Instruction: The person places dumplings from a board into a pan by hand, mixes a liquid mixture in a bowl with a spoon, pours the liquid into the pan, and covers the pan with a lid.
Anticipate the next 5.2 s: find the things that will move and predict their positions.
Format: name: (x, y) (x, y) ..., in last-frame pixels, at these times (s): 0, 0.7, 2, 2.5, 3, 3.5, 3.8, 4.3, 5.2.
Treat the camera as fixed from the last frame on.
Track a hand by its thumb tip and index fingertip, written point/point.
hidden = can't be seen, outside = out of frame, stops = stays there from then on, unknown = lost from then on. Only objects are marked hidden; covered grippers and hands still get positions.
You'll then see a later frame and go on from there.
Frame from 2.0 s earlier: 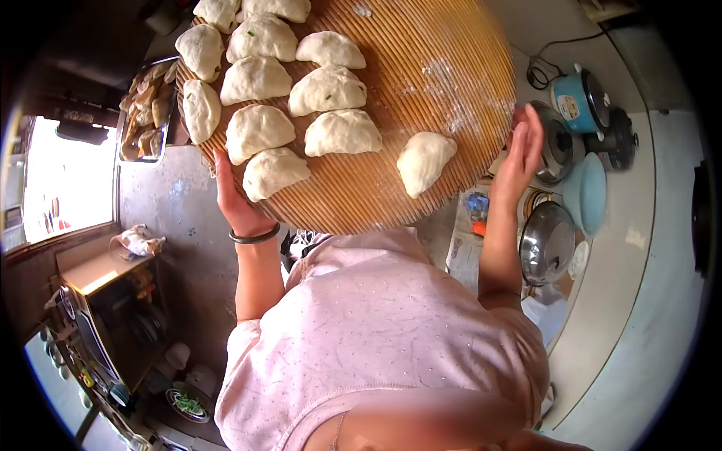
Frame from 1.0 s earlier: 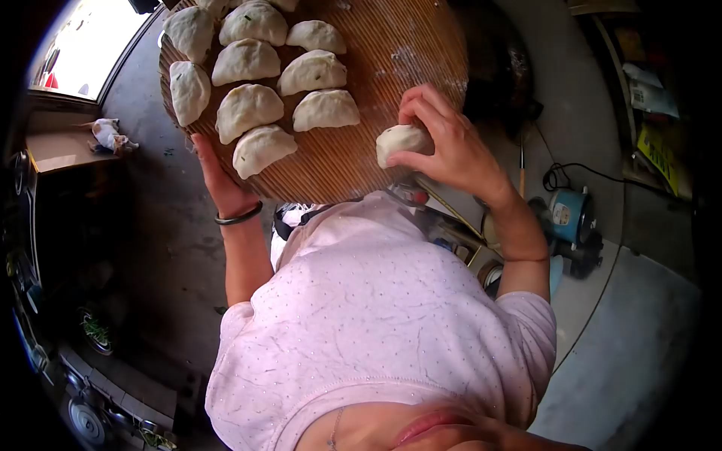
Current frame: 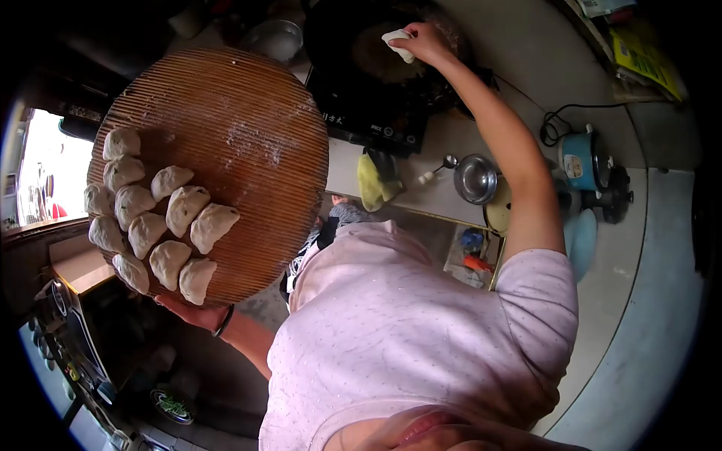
round ribbed wooden board: (212, 175) (218, 168) (204, 180) (228, 165) stops
white dumpling: (398, 44) (378, 25) (365, 5) stops
white dumpling: (213, 225) (214, 221) (233, 227) (359, 47) (406, 8) (398, 5) (395, 6) (389, 5) (379, 7)
white dumpling: (186, 209) (188, 203) (215, 171) (202, 189) (192, 200) (194, 202) (201, 193) (201, 194) (208, 204)
white dumpling: (170, 180) (172, 174) (180, 163) (185, 163) (180, 169) (179, 171) (184, 164) stops
white dumpling: (196, 280) (198, 275) (211, 263) (204, 269) (201, 273) (202, 274) (204, 271) stops
white dumpling: (169, 263) (171, 257) (182, 243) (178, 248) (173, 253) (174, 254) (176, 250) stops
white dumpling: (146, 232) (147, 227) (157, 214) (156, 217) (152, 221) (152, 223) (154, 217) (155, 219) (154, 211)
white dumpling: (133, 204) (136, 198) (141, 189) (144, 188) (141, 190) (140, 192) (143, 187) (143, 188) (142, 181)
white dumpling: (123, 173) (126, 167) (130, 161) (136, 156) (134, 159) (134, 160) (134, 155) (135, 155) (135, 147)
white dumpling: (121, 143) (126, 137) hidden (135, 126) (135, 130) (133, 131) (134, 127) (134, 128) (136, 118)
white dumpling: (131, 272) (133, 267) (142, 256) (139, 257) (137, 260) (136, 262) (136, 257) (136, 258) (132, 251)
left hand: (157, 301)/(152, 268) (161, 299)/(155, 264) (166, 291)/(165, 254) (166, 294)/(166, 255) (164, 297)/(161, 262) (163, 298)/(159, 267) (164, 296)/(161, 259) (164, 295)/(161, 259) (157, 291)/(157, 254)
right hand: (392, 43)/(401, 37) (381, 23)/(387, 17) (235, 252)/(209, 220) (355, 51)/(355, 23) (414, 3)/(417, 2) outside outside outside (217, 213)/(191, 198)

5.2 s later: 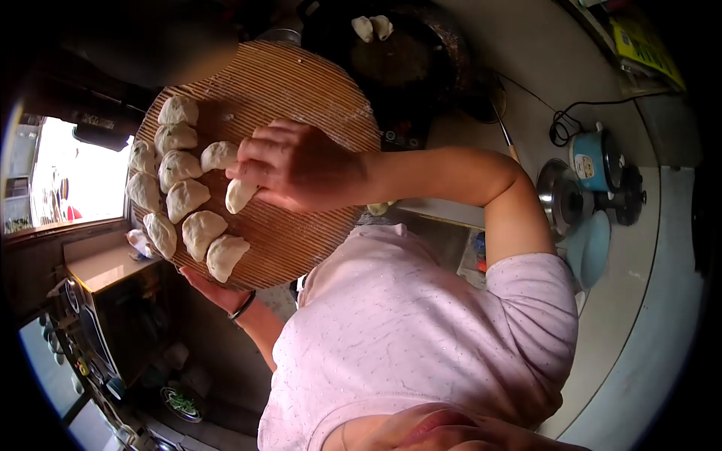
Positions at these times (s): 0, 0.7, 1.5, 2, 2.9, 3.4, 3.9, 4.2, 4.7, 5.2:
round ribbed wooden board: (257, 163) (240, 166) (241, 166) (241, 166) (227, 176) (244, 169) (246, 166) (243, 170) (237, 173) (223, 181)
white dumpling: (240, 193) (410, 36) stops
white dumpling: (219, 156) (198, 170) (202, 169) (204, 168) (208, 166) (421, 35) (428, 41) stops
white dumpling: (226, 256) (212, 265) (215, 264) (217, 264) (227, 253) (221, 264) (217, 263) (216, 266) (225, 258) (279, 162)
white dumpling: (186, 198) (172, 209) (174, 208) (175, 207) (180, 198) (179, 208) (177, 206) (176, 210) (180, 203) (182, 201)
white dumpling: (178, 169) (164, 181) (166, 179) (167, 178) (172, 169) (172, 179) stops
white dumpling: (175, 138) (159, 151) (162, 150) (163, 149) (167, 141) (166, 149) stops
white dumpling: (178, 112) (162, 126) (164, 125) (166, 124) (167, 117) (168, 123) (168, 123) (166, 126) (165, 125) (160, 132)
right hand: (257, 183)/(237, 165) (407, 27)/(417, 27) (405, 29)/(407, 26) (408, 29)/(404, 21) (220, 171)/(206, 154) (417, 35)/(423, 28) (431, 37)/(432, 33) (432, 36)/(431, 33) (391, 19)/(391, 13) (226, 279)/(209, 278)

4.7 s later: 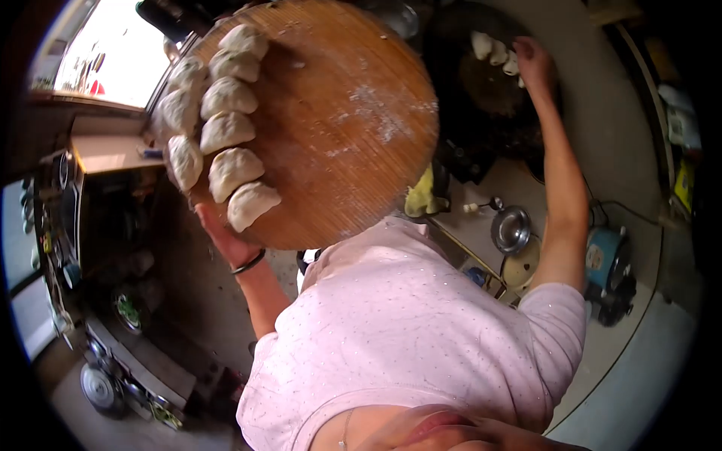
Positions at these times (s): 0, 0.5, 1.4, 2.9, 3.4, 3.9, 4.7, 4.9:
round ribbed wooden board: (302, 124) (284, 127) (301, 125) hidden hidden (301, 121) (301, 133) (306, 126)
white dumpling: (252, 204) (350, 128) (474, 58) (467, 42) stops
white dumpling: (233, 171) (250, 156) (219, 182) hidden hidden (231, 166) (289, 169) (456, 80)
white dumpling: (228, 97) (227, 99) (216, 108) hidden hidden (225, 97) (239, 99) (233, 103)
white dumpling: (233, 67) (229, 68) (221, 76) hidden hidden (231, 64) (244, 68) (237, 70)
white dumpling: (244, 42) (236, 47) (231, 50) hidden hidden (243, 37) (251, 42) (247, 45)
right hand: (513, 44)/(514, 39) (253, 238)/(236, 231) (475, 55)/(481, 53) (496, 58)/(495, 56) (485, 49)/(488, 45) (378, 98)/(383, 70) (290, 191)/(270, 165) (454, 91)/(467, 66)

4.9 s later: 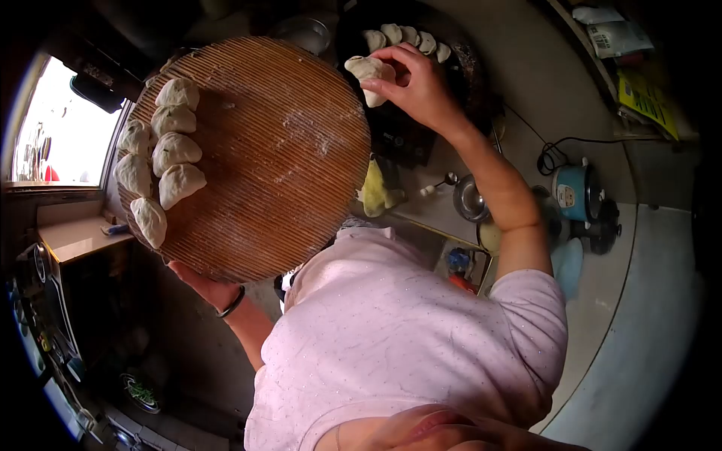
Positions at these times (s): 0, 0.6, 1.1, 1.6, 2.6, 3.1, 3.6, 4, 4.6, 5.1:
white dumpling: (180, 184) (169, 192) (173, 189) (185, 186) (406, 68) (395, 68) stops
right hand: (366, 83)/(372, 58) (385, 66)/(391, 58) (377, 57)/(389, 52) (183, 197)/(159, 177) (409, 68)/(418, 58) (403, 61)/(410, 58) (401, 59)/(408, 58) (402, 60)/(406, 56) (398, 62)/(403, 58) (406, 54)/(406, 49)

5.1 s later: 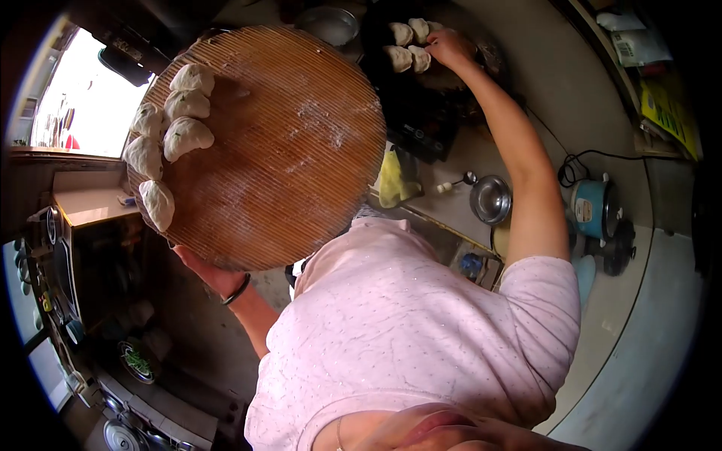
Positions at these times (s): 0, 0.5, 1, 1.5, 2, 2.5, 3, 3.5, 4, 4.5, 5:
round ribbed wooden board: (257, 147) (249, 154) (253, 154) (273, 143) (257, 145) (263, 142) (266, 141) (272, 141) (271, 141) (255, 145) (270, 143)
white dumpling: (186, 136) (201, 127) (214, 135) (461, 64) (435, 61) (432, 56) stops
white dumpling: (186, 105) (196, 96) (207, 87) (185, 107) (169, 118) (175, 113) (189, 101) (187, 103) (189, 102) (201, 85) (215, 100)
white dumpling: (193, 79) (200, 75) (209, 71) (201, 77) (184, 86) (192, 80) (198, 71) (200, 70) (201, 71) (200, 60) (221, 45)
white dumpling: (157, 204) (167, 198) (173, 192) (162, 204) (153, 211) (156, 206) (160, 203) (159, 203) (159, 203) (163, 191) (169, 186)
left hand: (177, 251)/(185, 213) (182, 249)/(193, 212) (187, 245)/(199, 208) (183, 248)/(190, 212) (177, 255)/(181, 224) (177, 248)/(181, 216) (180, 253)/(185, 214) (180, 253)/(187, 215) (180, 251)/(186, 215) (176, 244)/(188, 203) (180, 243)/(195, 202)
right hand: (432, 47)/(432, 41) (191, 155)/(160, 122) (209, 152)/(185, 137) (469, 66)/(475, 54) (450, 56)/(454, 52) (452, 47)/(453, 45) (446, 36)/(444, 33) (448, 56)/(445, 48) (445, 56)/(444, 47) (198, 98)/(188, 56) (227, 106)/(211, 86)

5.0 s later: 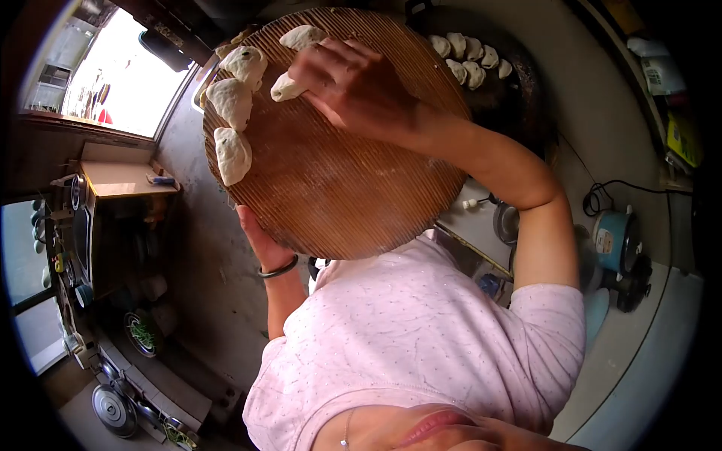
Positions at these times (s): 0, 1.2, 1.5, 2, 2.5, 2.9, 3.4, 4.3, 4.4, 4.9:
round ribbed wooden board: (336, 133) (340, 125) (337, 126) (332, 121) (335, 123) (338, 124) (311, 121) (302, 117) (299, 120) (247, 138)
white dumpling: (289, 86) (499, 86) stops
white dumpling: (302, 37) (277, 53) (276, 51) (280, 50) (288, 35) (528, 54) (516, 99) (502, 92) stops
white dumpling: (232, 156) (230, 165) (224, 164) (218, 159) (227, 156) (215, 158) (202, 164) (201, 156) (204, 155) (179, 186)
left hand: (234, 210)/(254, 175) (248, 215)/(247, 182) (243, 214)/(241, 182) (230, 210)/(241, 176) (235, 208)/(249, 175) (229, 205)/(242, 174) (217, 206)/(223, 179) (210, 204)/(223, 172) (210, 204)/(227, 169) (213, 239)/(233, 190)
right hand: (310, 90)/(301, 69) (514, 83)/(520, 82) (512, 80)/(521, 80) (483, 42)/(485, 44) (288, 55)/(300, 27) (527, 55)/(535, 53) (519, 91)/(529, 89) (436, 40)/(440, 30) (344, 67)/(344, 46) (178, 203)/(195, 165)

